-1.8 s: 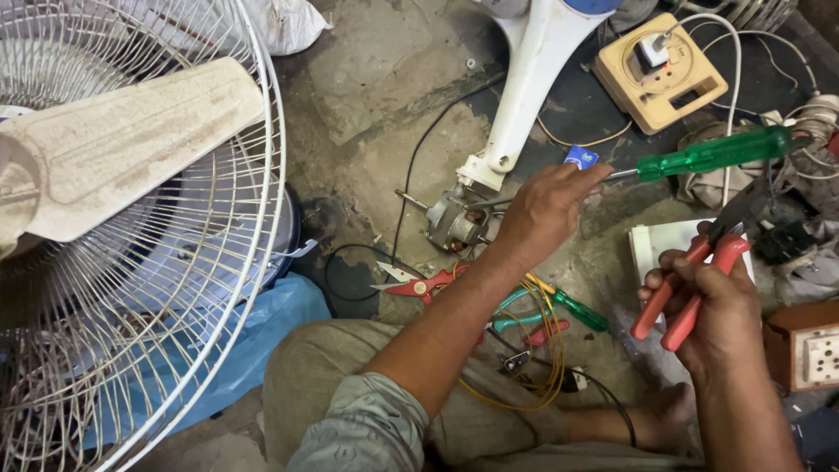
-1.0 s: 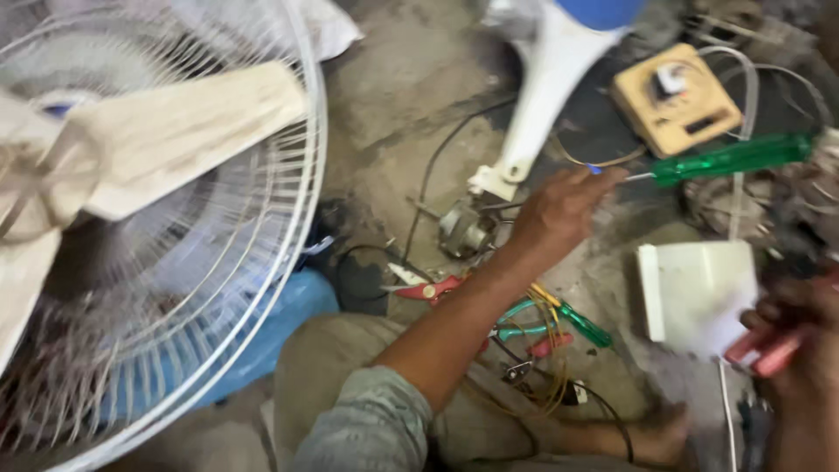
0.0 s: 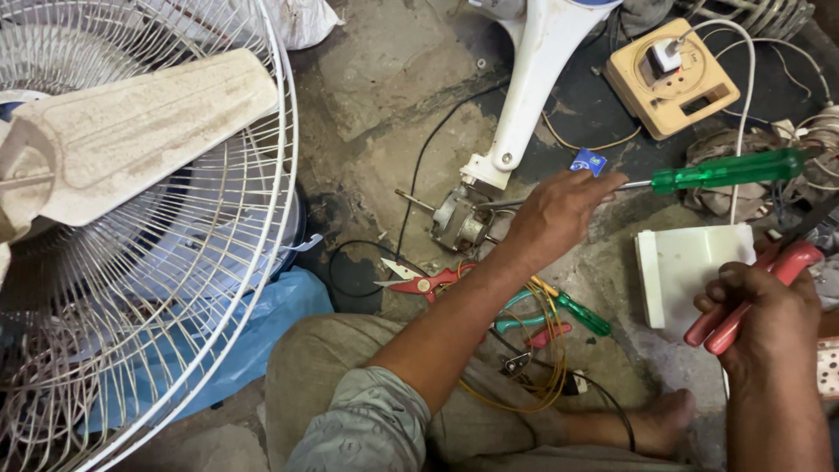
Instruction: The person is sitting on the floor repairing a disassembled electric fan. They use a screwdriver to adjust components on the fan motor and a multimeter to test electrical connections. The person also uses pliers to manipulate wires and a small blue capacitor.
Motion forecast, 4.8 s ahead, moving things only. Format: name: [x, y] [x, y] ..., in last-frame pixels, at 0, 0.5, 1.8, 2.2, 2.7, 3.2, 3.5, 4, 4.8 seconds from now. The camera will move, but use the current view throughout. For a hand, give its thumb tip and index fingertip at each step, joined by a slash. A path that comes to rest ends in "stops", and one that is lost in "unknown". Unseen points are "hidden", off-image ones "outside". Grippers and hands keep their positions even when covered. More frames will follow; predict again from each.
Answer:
large green-handled screwdriver: [682, 178] [666, 151] [652, 147] [636, 146] [637, 126] [671, 144] [657, 149] [643, 142] [655, 151]
red-handled combination pliers: [773, 275] [771, 273] [771, 279] [764, 276] [790, 321] [777, 302] [756, 264] stops
left hand: [598, 198]/[620, 176] [581, 184]/[606, 156] [575, 180]/[597, 153] [562, 179]/[583, 155] [569, 167]/[581, 140] [583, 190]/[612, 157] [578, 183]/[605, 154] [570, 180]/[590, 150] [576, 186]/[602, 154]
right hand: [734, 273]/[758, 238] [731, 275]/[756, 243] [753, 268]/[758, 268] [748, 264]/[761, 248] [747, 268]/[753, 256] [759, 270]/[768, 246] [717, 266]/[731, 244] stops

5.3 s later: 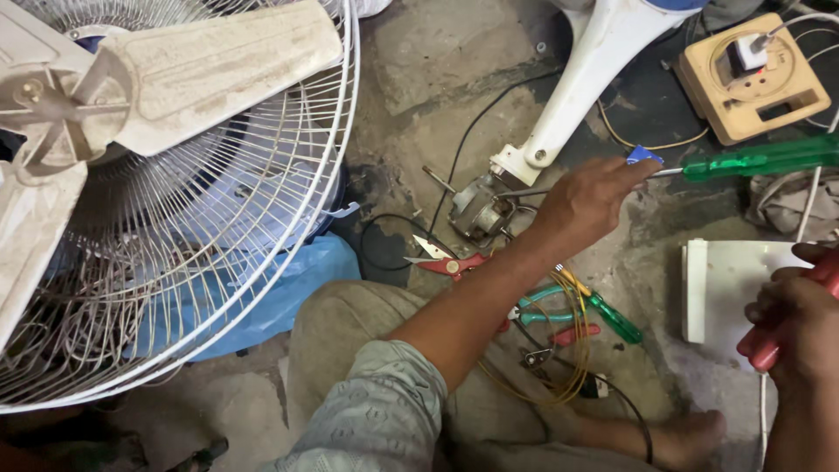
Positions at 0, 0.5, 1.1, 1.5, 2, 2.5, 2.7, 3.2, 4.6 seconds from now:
large green-handled screwdriver: [712, 167] [720, 195] [646, 387] [593, 384] [641, 326] [602, 326] [597, 326] [594, 323] [587, 324]
red-handled combination pliers: [806, 295] [808, 311] [692, 273] [641, 264] [625, 269] stops
left hand: [628, 189]/[656, 167] [636, 200]/[657, 188] [572, 347]/[593, 337] [543, 329]/[567, 329] [519, 238]/[475, 173] [495, 217]/[472, 160] [495, 215]/[473, 163] stops
right hand: [779, 293]/[797, 266] [798, 293]/[823, 261] [687, 301]/[705, 265] [643, 315]/[645, 296] [631, 349]/[648, 311] [596, 347]/[599, 309] [591, 345]/[595, 310] [591, 345]/[591, 311] [595, 372]/[569, 300]

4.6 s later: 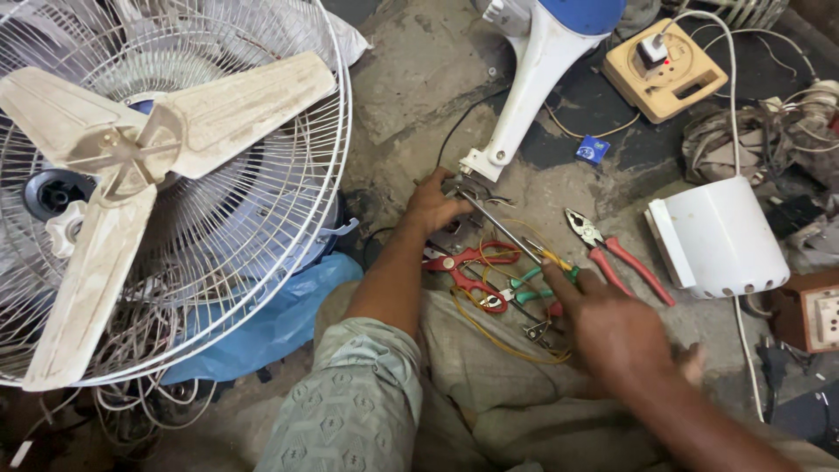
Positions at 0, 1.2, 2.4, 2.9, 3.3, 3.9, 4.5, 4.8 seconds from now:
large green-handled screwdriver: [566, 277] [566, 275] [558, 257] [552, 254] [577, 260] [582, 274] [590, 261] [655, 289]
right hand: [582, 316]/[548, 259] [564, 275]/[549, 256] [564, 262]/[550, 248] [563, 283]/[548, 246] [565, 273]/[573, 260] [593, 269]/[587, 256] [576, 272]/[580, 241] [641, 294]/[665, 280]

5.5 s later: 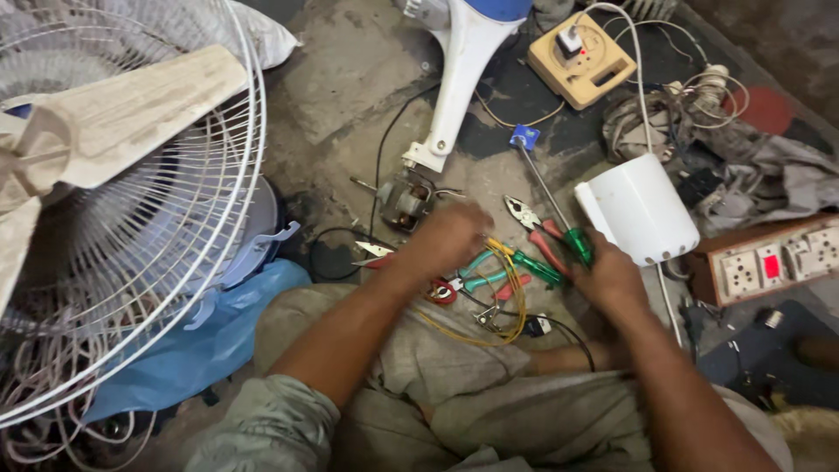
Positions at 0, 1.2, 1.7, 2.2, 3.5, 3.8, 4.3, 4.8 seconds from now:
large green-handled screwdriver: [574, 239] [554, 248] [546, 250] [549, 239] [548, 213] [552, 234] [591, 215] [590, 212]
red-handled combination pliers: [540, 232] [540, 232] [540, 232] [530, 218] [639, 251] [655, 253] [677, 245] [680, 232]
left hand: [476, 239]/[487, 224] [485, 258]/[492, 251] [492, 228]/[518, 197] [494, 233]/[503, 216] [506, 219]/[496, 208] [507, 233]/[505, 219] [423, 198]/[391, 166] [427, 204]/[388, 168]
right hand: [572, 268]/[586, 230] [559, 267]/[572, 250] [565, 263]/[551, 249] [545, 245]/[548, 221] [636, 227]/[617, 229] [628, 239]/[631, 233] [649, 237]/[658, 217] [656, 235]/[665, 216]

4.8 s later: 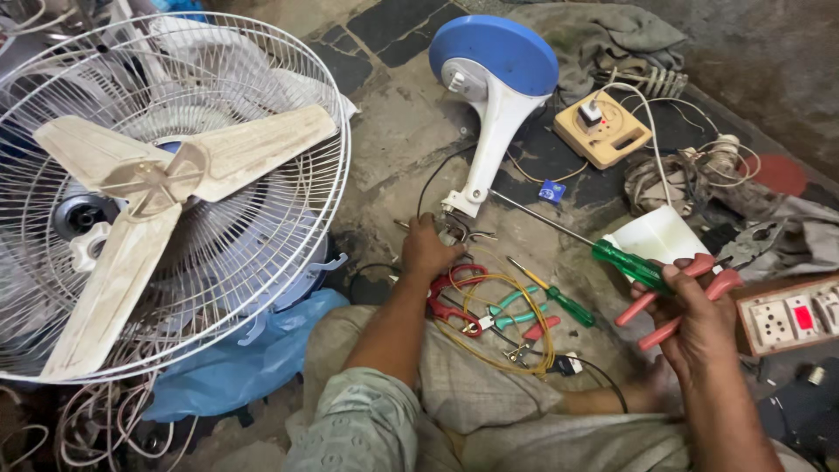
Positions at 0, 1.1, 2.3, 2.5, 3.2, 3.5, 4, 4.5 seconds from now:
large green-handled screwdriver: [612, 254] [593, 265] [598, 291] [597, 276] [562, 282] [518, 291] [519, 283] [515, 279]
red-handled combination pliers: [701, 281] [676, 287] [689, 315] [685, 306] [663, 321] [625, 342] [637, 425] [625, 423]
left hand: [464, 249]/[430, 218] [512, 279]/[524, 243] [540, 305]/[563, 276] [536, 274]/[560, 261] [515, 269]/[531, 261] [492, 278]/[497, 270] [485, 270]/[495, 262] [482, 269]/[495, 259]
right hand: [674, 273]/[681, 259] [650, 280]/[662, 271] [680, 292]/[683, 285] [678, 287]/[683, 288] [628, 319]/[648, 299] [564, 347]/[591, 320] [622, 416]/[617, 408] [602, 422]/[607, 400]

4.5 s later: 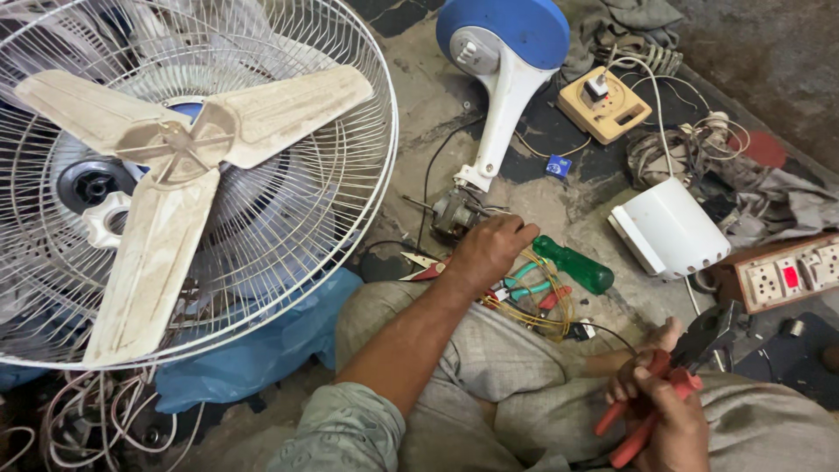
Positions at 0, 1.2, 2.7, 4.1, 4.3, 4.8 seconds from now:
large green-handled screwdriver: [552, 250] [547, 257] [553, 236] [562, 245] [559, 244] [545, 220]
red-handled combination pliers: [671, 375] [693, 354] [663, 362] [698, 330] [697, 329] [729, 326]
left hand: [517, 241]/[532, 231] [516, 244]/[528, 235] [517, 228]/[532, 220] [530, 235]/[537, 229] [528, 233]/[537, 227] [513, 215]/[525, 205]
right hand: [643, 378]/[643, 358] [658, 361]/[668, 354] [626, 379]/[642, 361] [666, 338]/[674, 337] [665, 340]/[674, 328] [691, 341]/[725, 319]

